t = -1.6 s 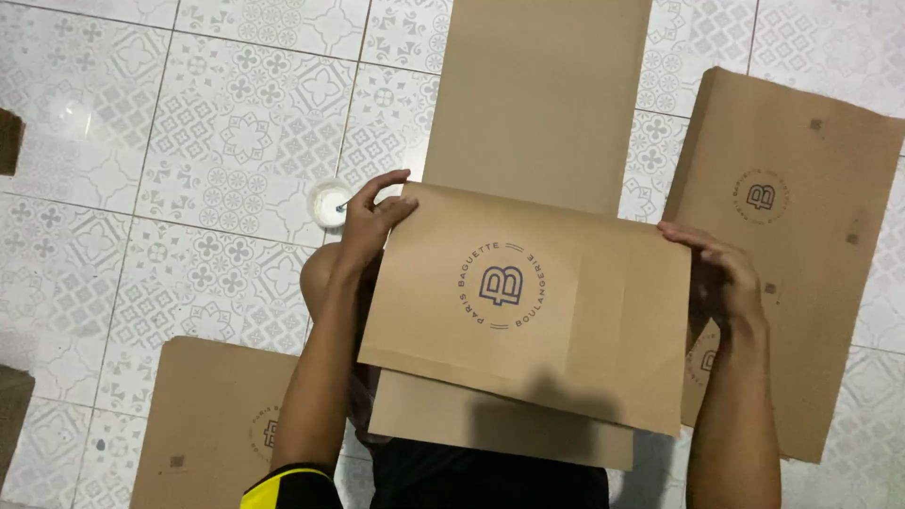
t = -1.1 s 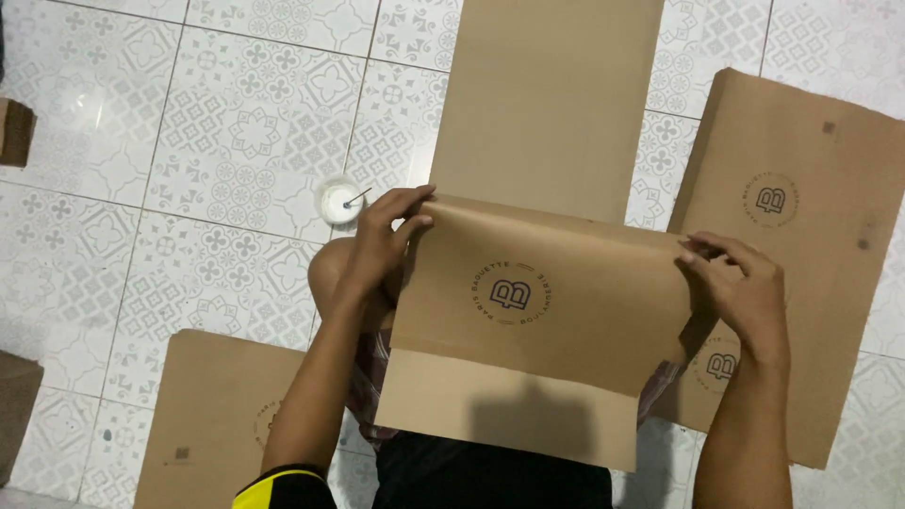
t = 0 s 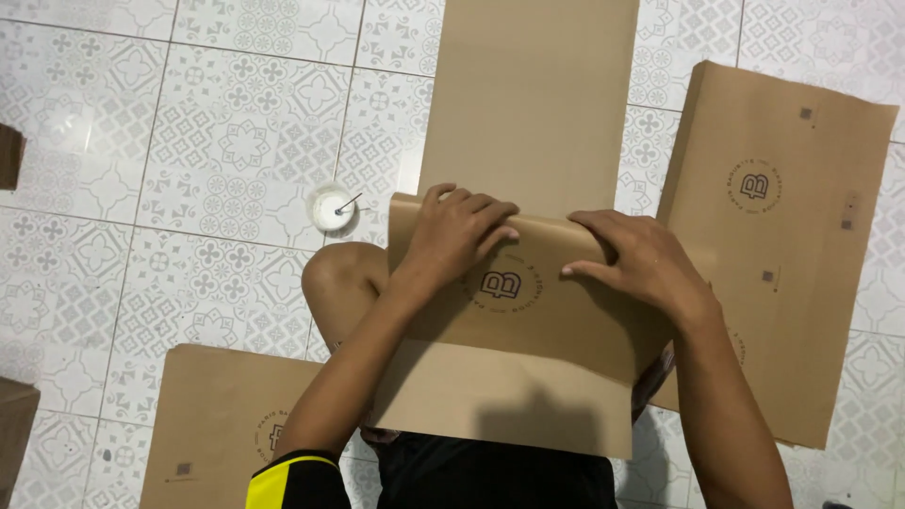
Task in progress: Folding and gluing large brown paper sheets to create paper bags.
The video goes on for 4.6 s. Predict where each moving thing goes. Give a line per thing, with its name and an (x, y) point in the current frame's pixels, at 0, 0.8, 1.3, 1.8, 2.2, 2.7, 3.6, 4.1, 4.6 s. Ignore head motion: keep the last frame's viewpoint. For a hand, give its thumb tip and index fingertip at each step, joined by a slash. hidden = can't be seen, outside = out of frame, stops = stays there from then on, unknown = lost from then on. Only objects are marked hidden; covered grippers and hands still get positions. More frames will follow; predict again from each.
left hand: (513, 231)/(512, 210) (522, 232)/(520, 217) (454, 234)/(451, 212) (429, 213)/(418, 198) (412, 203)/(404, 194) (411, 199)/(402, 195) (532, 211)/(527, 207) (576, 232)/(575, 216) (621, 237)/(619, 224)
right hand: (572, 274)/(572, 221) (570, 246)/(571, 222) (534, 244)/(529, 210) (488, 216)/(483, 202) (454, 211)/(448, 201) (463, 213)/(467, 203) (599, 237)/(606, 209) (624, 250)/(635, 228) (641, 250)/(649, 234)

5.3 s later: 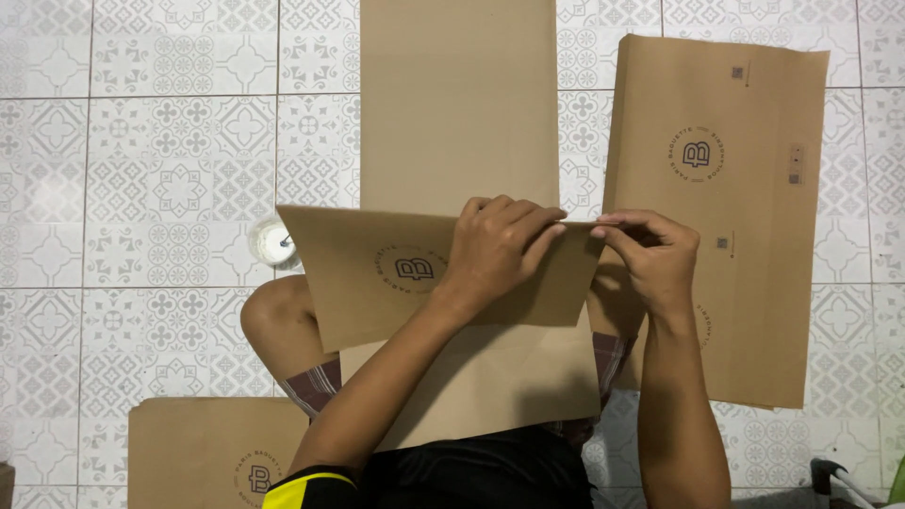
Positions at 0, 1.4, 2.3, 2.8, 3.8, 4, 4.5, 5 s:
brown paper sheet with round logo: (452, 314) (457, 295) (449, 266) (441, 227) (429, 226) (437, 226) (433, 225) (434, 232)
left hand: (558, 228)/(556, 217) (345, 215)/(345, 203) (416, 210)/(404, 178) (446, 159)/(443, 126) (351, 141)/(337, 120) (352, 140)/(337, 120) (348, 138)/(334, 118) (344, 138)/(329, 118)
right hand: (593, 230)/(607, 219) (611, 156)/(614, 161) (460, 191)/(479, 158) (463, 149)/(485, 123) (463, 146)/(491, 120) (438, 133)/(463, 113) (415, 140)/(426, 120) (530, 136)/(545, 127)

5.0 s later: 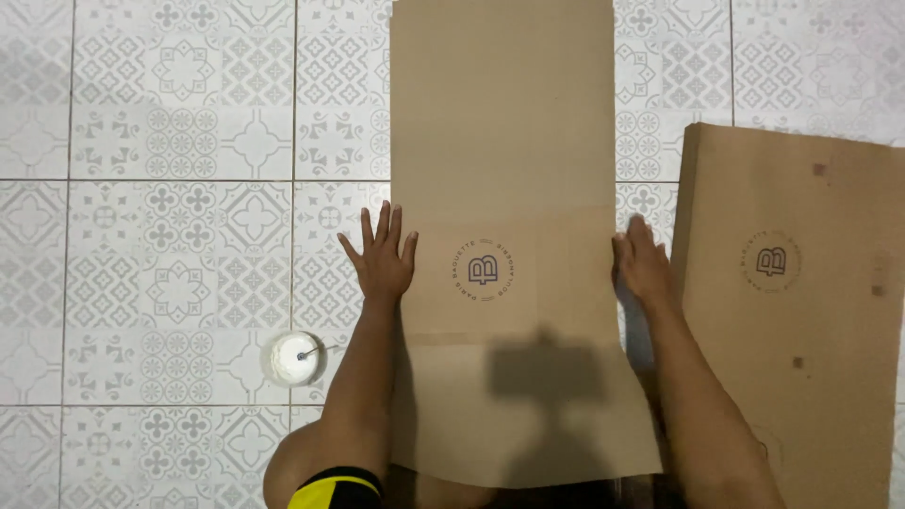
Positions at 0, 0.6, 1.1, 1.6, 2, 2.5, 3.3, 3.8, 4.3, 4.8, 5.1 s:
brown paper sheet with round logo: (509, 336) (525, 327) (534, 307) (543, 287) (542, 294) (547, 305) (533, 308) (539, 305) (533, 302) stops
left hand: (414, 232)/(398, 208) (394, 386)/(420, 363) (420, 361)/(441, 347) (427, 314)/(416, 317) (420, 330)/(393, 288) (438, 359)/(432, 319) (442, 353)/(440, 323) (440, 343)/(440, 324) (447, 343)/(445, 329) (449, 347)/(448, 321) (448, 342)/(451, 331)
right hand: (620, 234)/(633, 219) (671, 414)/(643, 386) (664, 302)/(664, 304) (655, 303)/(681, 277) (653, 314)/(700, 281) (643, 352)/(652, 327) (542, 354)/(530, 319) (506, 364)/(496, 303) (505, 350)/(489, 328) (503, 349)/(491, 331) (497, 348)/(486, 326)

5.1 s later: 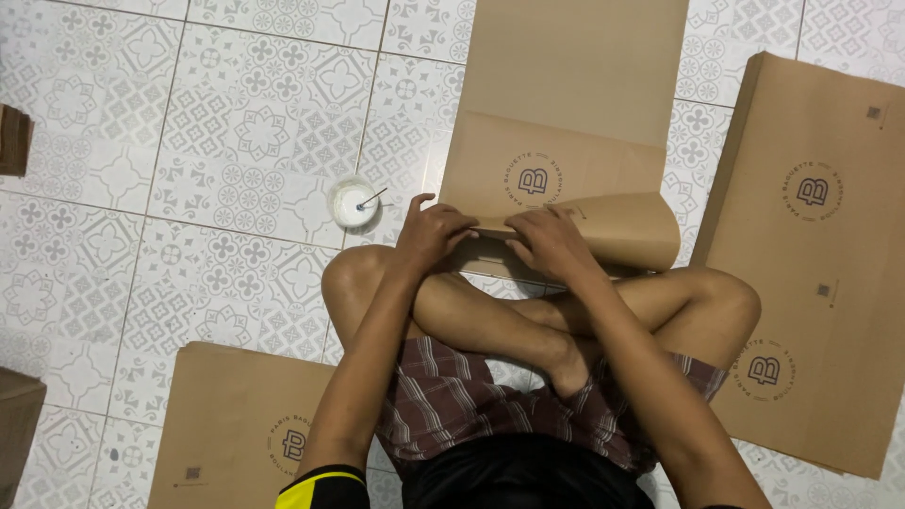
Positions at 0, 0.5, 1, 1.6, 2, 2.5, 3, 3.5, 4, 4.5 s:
left hand: (469, 233)/(474, 223) (467, 225)/(473, 215) (468, 231)/(475, 224) (505, 245)/(509, 233) (525, 248)/(531, 242) (544, 249)/(555, 240) (562, 249)/(573, 241) (577, 248)/(584, 243) (590, 249)/(599, 244) (619, 251)/(622, 241)
right hand: (514, 244)/(507, 223) (507, 233)/(497, 218) (514, 242)/(509, 221) (545, 254)/(540, 233) (562, 257)/(560, 236) (576, 255)/(574, 235) (591, 257)/(591, 239) (622, 265)/(625, 240) (639, 259)/(642, 244) (647, 255)/(646, 246)

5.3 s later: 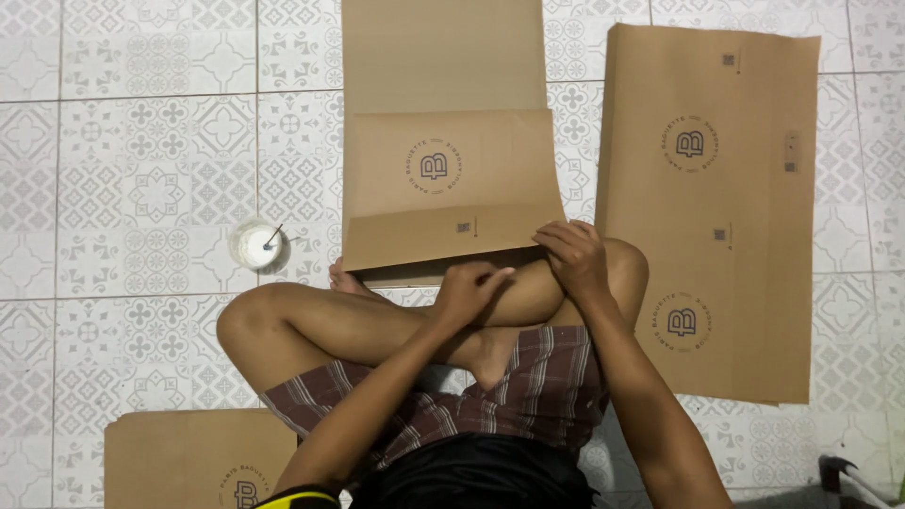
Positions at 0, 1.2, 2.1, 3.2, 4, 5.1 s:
brown paper sheet with round logo: (451, 192) (457, 168) (457, 162) (457, 164) (457, 152) (438, 134)
left hand: (505, 276)/(501, 281) (444, 224)/(442, 237) (358, 220)/(357, 227) (338, 226)/(338, 226) (387, 247)/(392, 235) (403, 286)/(400, 277)
right hand: (542, 240)/(533, 238) (483, 221)/(484, 233) (534, 215)/(539, 222) (541, 208)/(550, 204) (518, 235)/(518, 222) (507, 245)/(514, 238)

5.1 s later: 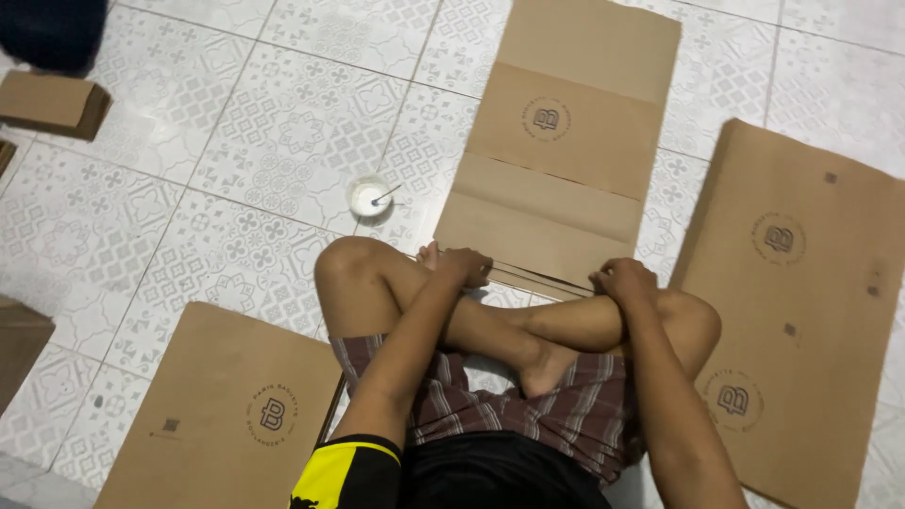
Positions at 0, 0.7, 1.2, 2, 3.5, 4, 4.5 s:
brown paper sheet with round logo: (552, 175) (570, 187) stops
thin glue applicator stick: (386, 194) (386, 194) (378, 206) (379, 214) (376, 217) (439, 214) (542, 228)
left hand: (486, 281)/(485, 274) (354, 209)/(349, 221) (344, 211)/(347, 218) (347, 209)/(348, 217) (351, 215)/(352, 217) (345, 210)/(350, 213) (448, 212)/(453, 203)
right hand: (596, 276)/(603, 275) (424, 207)/(425, 191) (389, 202)/(392, 205) (387, 215)/(388, 216) (385, 215)/(387, 216) (441, 222)/(442, 226) (541, 243)/(540, 242)

